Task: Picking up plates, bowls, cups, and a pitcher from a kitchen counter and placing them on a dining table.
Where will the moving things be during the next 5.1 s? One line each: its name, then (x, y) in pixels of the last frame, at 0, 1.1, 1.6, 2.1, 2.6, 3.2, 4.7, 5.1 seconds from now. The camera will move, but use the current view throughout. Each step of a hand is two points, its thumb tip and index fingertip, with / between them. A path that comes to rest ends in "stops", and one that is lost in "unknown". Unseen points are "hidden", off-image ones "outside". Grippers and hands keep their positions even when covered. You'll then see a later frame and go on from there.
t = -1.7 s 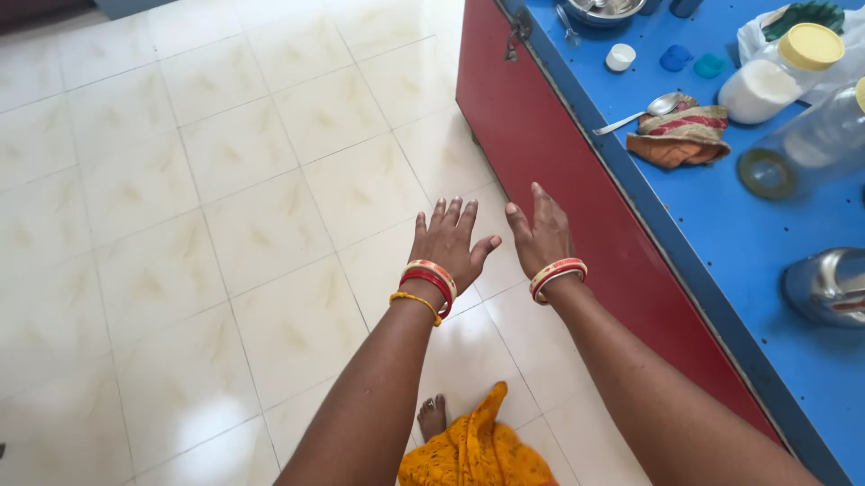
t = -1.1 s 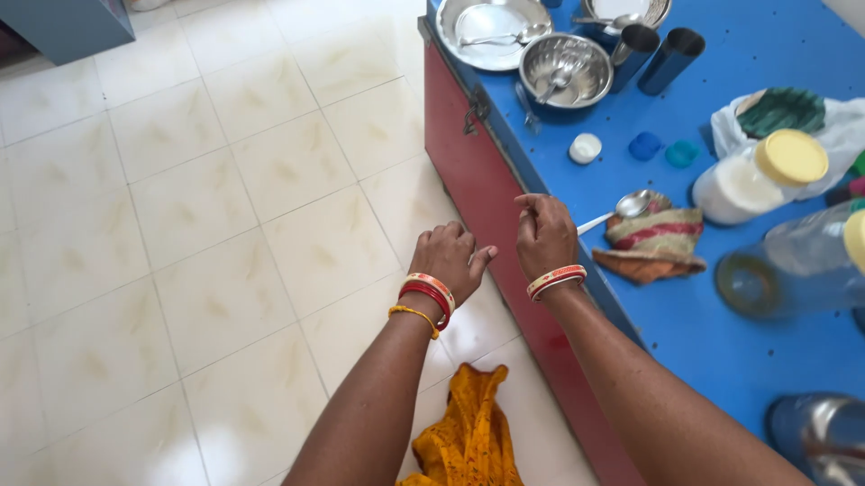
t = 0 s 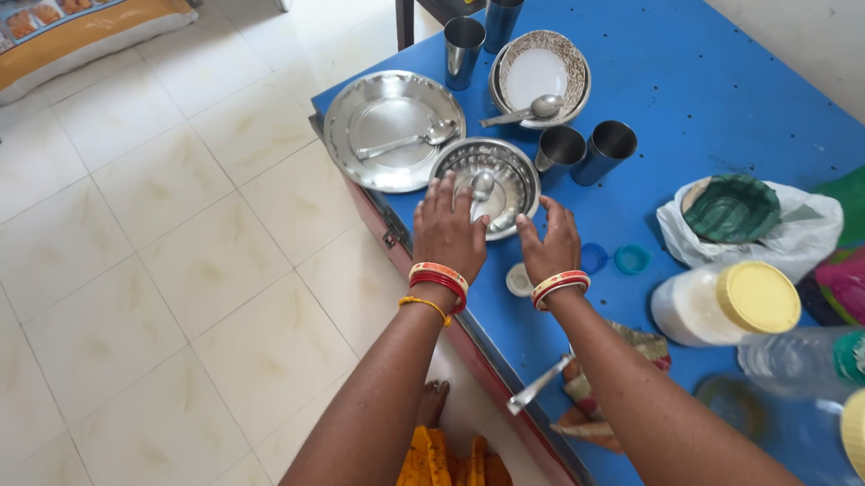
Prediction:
round steel plate: (395, 130) (395, 130) (395, 130) (395, 130) (375, 124) (384, 137) (382, 198) (418, 255)
long steel spoon: (408, 140) (408, 140) (408, 140) (408, 140) (387, 139) (396, 152) (396, 214) (433, 269)
fluted steel bowl: (487, 186) (483, 198) (490, 204) stops
steel spoon: (480, 192) (469, 215) (480, 231) stops
left hand: (485, 219)/(467, 185) (434, 189)/(430, 171) (421, 181)/(415, 161) (385, 179)/(368, 162) (371, 180)/(327, 150) (360, 191)/(315, 173) (329, 253)/(295, 225) (353, 309)/(321, 275)
right hand: (521, 217)/(543, 199) (526, 202)/(531, 199) (527, 180)/(527, 168) (428, 160)/(436, 149) (428, 164)/(444, 126) (440, 178)/(469, 144) (459, 223)/(471, 211) (520, 259)/(510, 247)

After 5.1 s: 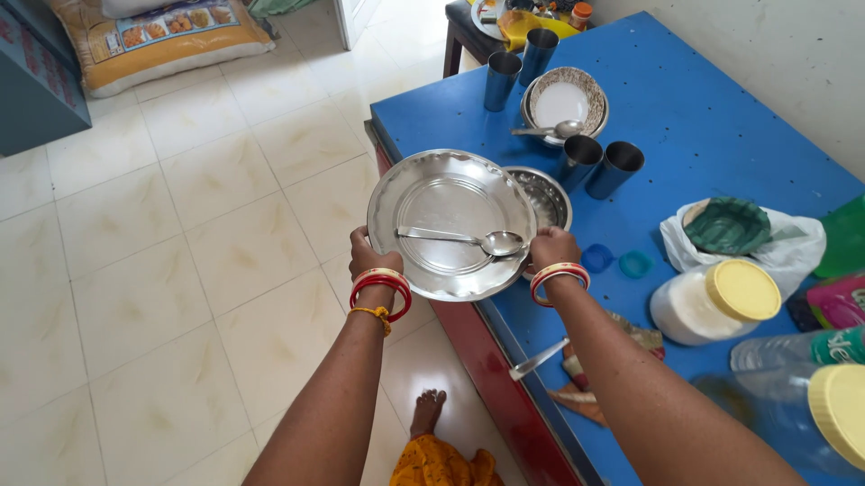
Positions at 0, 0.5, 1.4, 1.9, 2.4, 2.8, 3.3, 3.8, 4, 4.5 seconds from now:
round steel plate: (451, 224) (454, 259) (421, 355) (394, 418) outside outside outside outside outside outside
long steel spoon: (462, 239) (469, 273) (438, 370) (412, 432) outside outside outside outside outside outside
left hand: (391, 261)/(369, 231) (396, 313)/(369, 278) (344, 461)/(310, 415) outside outside outside outside outside outside outside
right hand: (537, 242)/(530, 234) (525, 288)/(542, 277) (491, 420)/(517, 391) outside/(488, 469) outside outside outside outside outside outside

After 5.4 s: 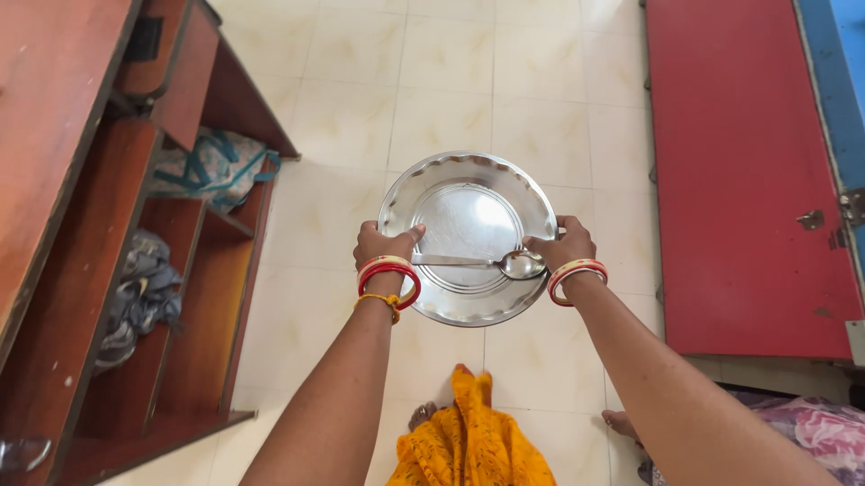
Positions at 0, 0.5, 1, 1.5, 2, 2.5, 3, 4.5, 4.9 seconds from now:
round steel plate: (468, 239) (429, 324) (390, 430) outside outside outside outside outside outside
long steel spoon: (478, 262) (449, 343) (415, 440) outside outside outside outside outside outside
left hand: (423, 229)/(376, 229) (379, 341)/(330, 344) (337, 469)/(286, 472) outside outside outside outside outside unknown
right hand: (525, 242)/(553, 226) (492, 310)/(517, 268) (456, 391)/(472, 339) outside/(385, 442) outside outside outside outside outside

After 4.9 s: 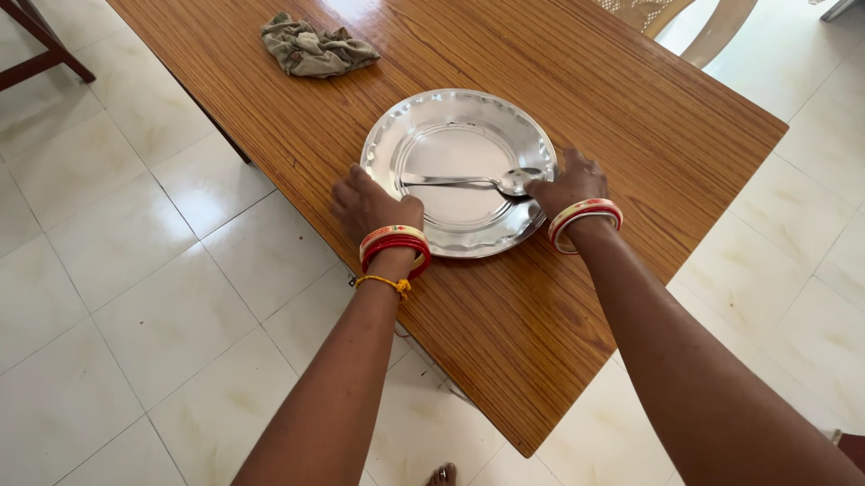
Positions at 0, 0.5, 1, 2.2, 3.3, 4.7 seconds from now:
round steel plate: (458, 173) (448, 148) (449, 127) (410, 145) (410, 145) hidden
long steel spoon: (473, 181) (465, 159) (465, 140) (426, 155) (426, 155) hidden
left hand: (402, 205)/(350, 169) (402, 178)/(351, 152) (399, 175)/(346, 154) (506, 267)/(516, 229) (575, 312)/(581, 265) outside
right hand: (528, 188)/(562, 162) (531, 172)/(549, 152) (540, 168)/(557, 151) (546, 250)/(567, 222) (650, 289)/(689, 237) outside

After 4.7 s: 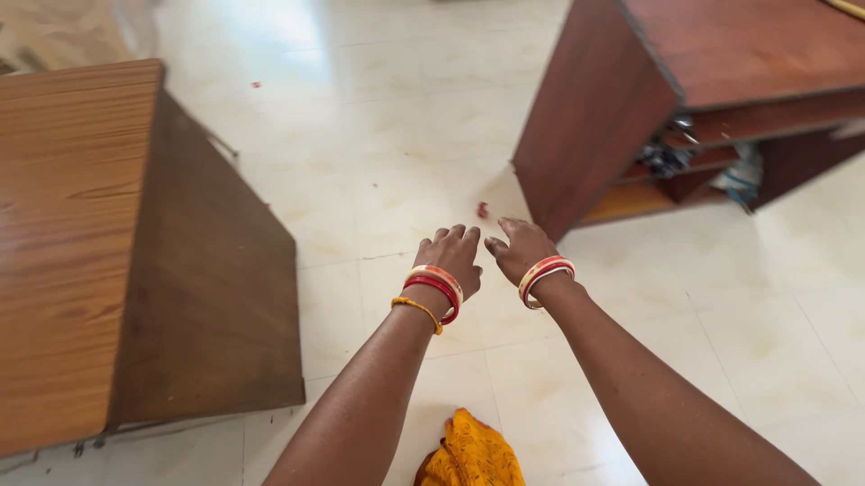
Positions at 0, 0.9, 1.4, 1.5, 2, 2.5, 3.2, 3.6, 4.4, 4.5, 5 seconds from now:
left hand: (476, 272)/(472, 238) (621, 298)/(612, 275) (703, 294)/(698, 272) (724, 296)/(720, 274) (798, 279)/(801, 266) outside outside outside outside outside outside
right hand: (489, 239)/(504, 218) (624, 278)/(632, 266) (711, 277)/(708, 270) (736, 279)/(729, 269) (811, 271)/(806, 261) outside outside outside outside outside outside

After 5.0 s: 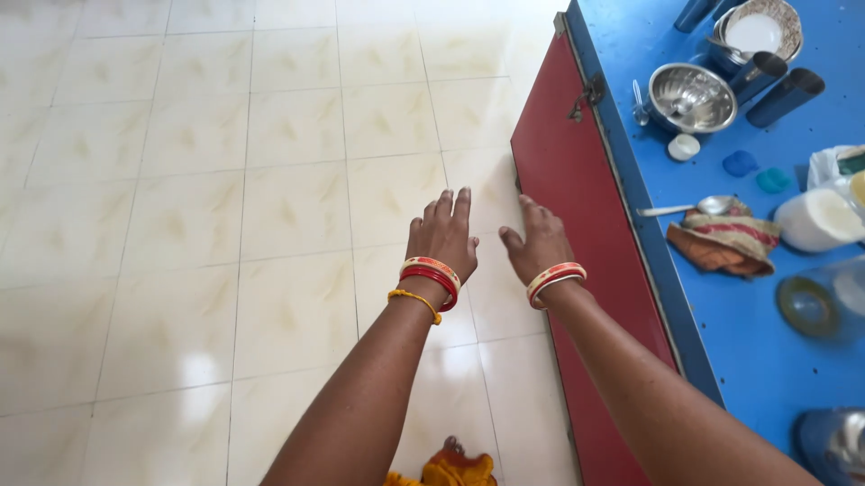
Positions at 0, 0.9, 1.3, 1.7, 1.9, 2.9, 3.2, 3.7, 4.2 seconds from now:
steel tumbler: (755, 77) (755, 77) (755, 77) (755, 77) (755, 77) (746, 109) (769, 90) (738, 37) (631, 44)
dark steel tumbler: (785, 97) (785, 97) (785, 97) (785, 97) (785, 97) (781, 132) (806, 113) (784, 44) (672, 48)
left hand: (473, 241)/(463, 190) (550, 131)/(547, 111) (609, 97)/(607, 80) (682, 92)/(687, 74) (726, 104)/(734, 75) (732, 134)/(728, 127) (761, 119)/(750, 111) (741, 66)/(726, 41) (635, 70)/(624, 16)
right hand: (503, 229)/(526, 195) (612, 108)/(626, 90) (665, 81)/(667, 69) (716, 82)/(721, 68) (749, 101)/(771, 83) (756, 139)/(754, 136) (780, 120)/(780, 118) (752, 65)/(765, 62) (650, 69)/(666, 65)

